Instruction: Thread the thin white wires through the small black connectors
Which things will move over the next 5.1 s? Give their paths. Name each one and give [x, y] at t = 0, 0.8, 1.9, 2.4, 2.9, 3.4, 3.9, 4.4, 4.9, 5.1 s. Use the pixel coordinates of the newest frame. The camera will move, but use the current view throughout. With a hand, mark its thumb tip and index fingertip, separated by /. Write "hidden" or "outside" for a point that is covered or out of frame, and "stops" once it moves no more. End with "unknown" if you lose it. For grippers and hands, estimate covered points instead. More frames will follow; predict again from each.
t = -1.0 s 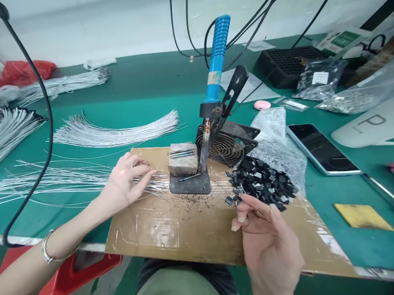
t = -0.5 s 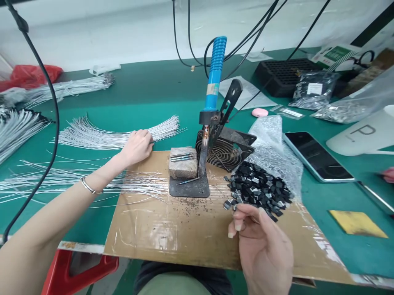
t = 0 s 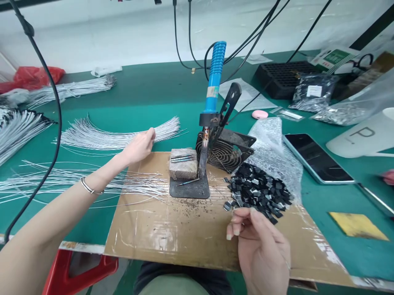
thin white wire pair: hidden [140, 197] [145, 203] [145, 198] [143, 199] [143, 199] [142, 200] stops
thin bare metal wire: [238, 205] [218, 228] [216, 223] [221, 222] [216, 226] [217, 225] stops
small black connector: hidden [147, 216] [156, 221] hidden hidden hidden hidden hidden hidden hidden
left hand: [155, 141]/[156, 139] [163, 205]/[157, 215] [171, 208]/[164, 219] [189, 209]/[182, 220] [191, 209]/[183, 220] [189, 210]/[182, 221] [190, 210]/[184, 221] [188, 208]/[185, 219] [189, 205]/[186, 214] [189, 205]/[185, 212]
right hand: [253, 213]/[239, 213] [198, 221]/[196, 227] [196, 215]/[197, 227] [201, 211]/[198, 220] [196, 216]/[192, 212] [197, 215]/[192, 215] [199, 214]/[194, 214] [199, 210]/[194, 211] [202, 209]/[194, 206] [201, 209]/[194, 206]

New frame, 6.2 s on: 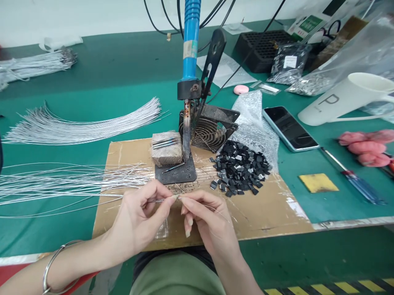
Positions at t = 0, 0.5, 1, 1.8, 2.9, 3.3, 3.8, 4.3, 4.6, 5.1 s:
thin white wire pair: [120, 196] [120, 197] [119, 198] [115, 195] [116, 194] [116, 194] [116, 196] [114, 196] [90, 180] hidden
thin bare metal wire: [204, 205] [204, 206] [203, 206] [205, 203] [204, 204] [204, 205] [205, 208] [207, 205] [228, 188] [221, 183]
left hand: [174, 197]/[170, 207] [174, 197]/[171, 205] [173, 195]/[170, 204] [170, 188]/[167, 198] [170, 197]/[167, 207] [170, 195]/[167, 205] [171, 194]/[168, 204] [168, 191]/[165, 200] [147, 169]/[144, 176] [144, 133]/[145, 136]
right hand: [185, 198]/[181, 203] [185, 198]/[180, 200] [184, 198]/[180, 198] [190, 194]/[179, 189] [183, 196]/[181, 202] [185, 196]/[178, 200] [184, 197]/[177, 199] [192, 192]/[182, 193] [242, 186]/[223, 182] [240, 190]/[222, 187]

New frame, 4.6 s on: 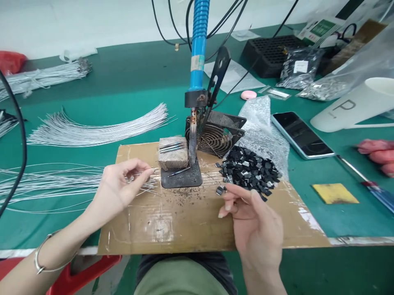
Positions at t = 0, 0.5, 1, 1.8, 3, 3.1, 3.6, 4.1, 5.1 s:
thin white wire pair: hidden hidden hidden [111, 112] [127, 205] [125, 207] [134, 207] [134, 205] [131, 201]
thin bare metal wire: [234, 193] [227, 188] [227, 190] [227, 192] [211, 229] [210, 228] [211, 227] [213, 221] [209, 217]
small black connector: hidden hidden hidden [155, 81] hidden hidden hidden [175, 235] [176, 228]
left hand: [154, 172]/[150, 179] [151, 137]/[152, 140] unknown
right hand: [249, 193]/[229, 187] [246, 196]/[228, 193] [238, 198]/[226, 198] [236, 198]/[225, 198] [192, 220]/[193, 239] [192, 221]/[194, 240] [194, 220]/[195, 237] [193, 212]/[192, 225] [191, 209]/[187, 211]

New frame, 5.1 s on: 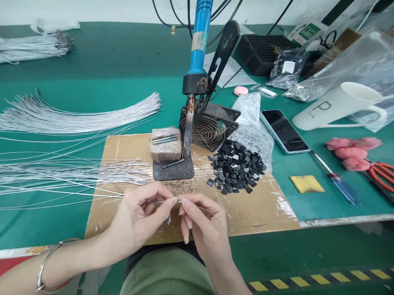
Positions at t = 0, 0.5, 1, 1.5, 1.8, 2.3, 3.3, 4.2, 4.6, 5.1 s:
thin white wire pair: [121, 194] [122, 194] [121, 194] [119, 196] [119, 196] [118, 199] [118, 194] [101, 186] [73, 174] hidden
thin bare metal wire: [202, 208] [202, 207] [203, 208] [202, 208] [202, 206] [201, 209] [203, 207] [217, 189] [225, 184] [226, 181]
left hand: [175, 199]/[174, 211] [176, 201]/[174, 214] [174, 199]/[174, 211] [171, 197]/[170, 207] [172, 196]/[171, 205] [172, 196]/[171, 205] [169, 198]/[172, 206] [156, 185]/[157, 189] [135, 167]/[136, 170] [121, 134]/[116, 133]
right hand: [184, 201]/[179, 202] [186, 203]/[182, 208] [186, 200]/[180, 205] [185, 197]/[179, 205] [188, 197]/[179, 198] [181, 200]/[176, 199] [185, 200]/[179, 204] [230, 189]/[214, 184] [242, 188]/[228, 184] [238, 189]/[227, 188]

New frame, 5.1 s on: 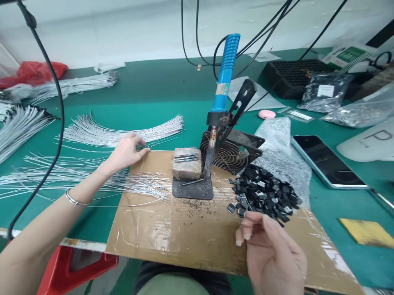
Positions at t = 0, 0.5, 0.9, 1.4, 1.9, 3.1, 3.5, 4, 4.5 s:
thin white wire pair: hidden hidden hidden hidden [108, 152] [147, 197] [148, 200] [148, 203] [150, 205]
thin bare metal wire: [251, 209] [251, 213] [250, 212] [250, 212] [250, 213] [229, 243] [229, 244] stops
left hand: [148, 148]/[144, 147] [145, 141]/[146, 142] [144, 143]/[145, 147] [144, 141]/[145, 143] [146, 149]/[147, 154] [193, 228]/[195, 233] [193, 232]/[194, 241] [193, 238]/[192, 244] [193, 232]/[194, 238]
right hand: [266, 220]/[252, 217] [264, 220]/[252, 220] [262, 221]/[251, 220] [262, 222]/[250, 222] [263, 222]/[249, 221] [210, 227]/[208, 241] [209, 228]/[209, 241] unknown

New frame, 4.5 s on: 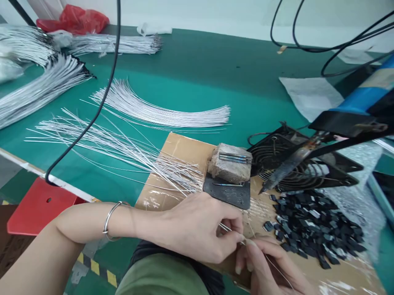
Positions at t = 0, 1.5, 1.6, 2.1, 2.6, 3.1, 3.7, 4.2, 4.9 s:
thin white wire pair: [180, 191] [186, 185] [187, 184] [188, 183] [188, 184] [188, 186] [187, 185] stops
thin bare metal wire: [272, 264] [280, 244] [280, 244] [283, 243] [282, 243] [286, 242] [277, 243] [283, 244] [282, 244]
left hand: [235, 238]/[236, 244] [240, 217]/[232, 227] [242, 216]/[233, 226] [236, 210]/[233, 222] [234, 209]/[233, 220] [240, 207]/[234, 215] [237, 211]/[234, 220] [233, 213]/[230, 222] [233, 207]/[233, 217]
right hand: [245, 237]/[247, 249] [253, 224]/[245, 223] [256, 224]/[246, 222] [260, 220]/[249, 217] [262, 219]/[248, 219] [266, 220]/[248, 208] [250, 220]/[244, 216] [257, 226]/[250, 230] [259, 221]/[248, 218]

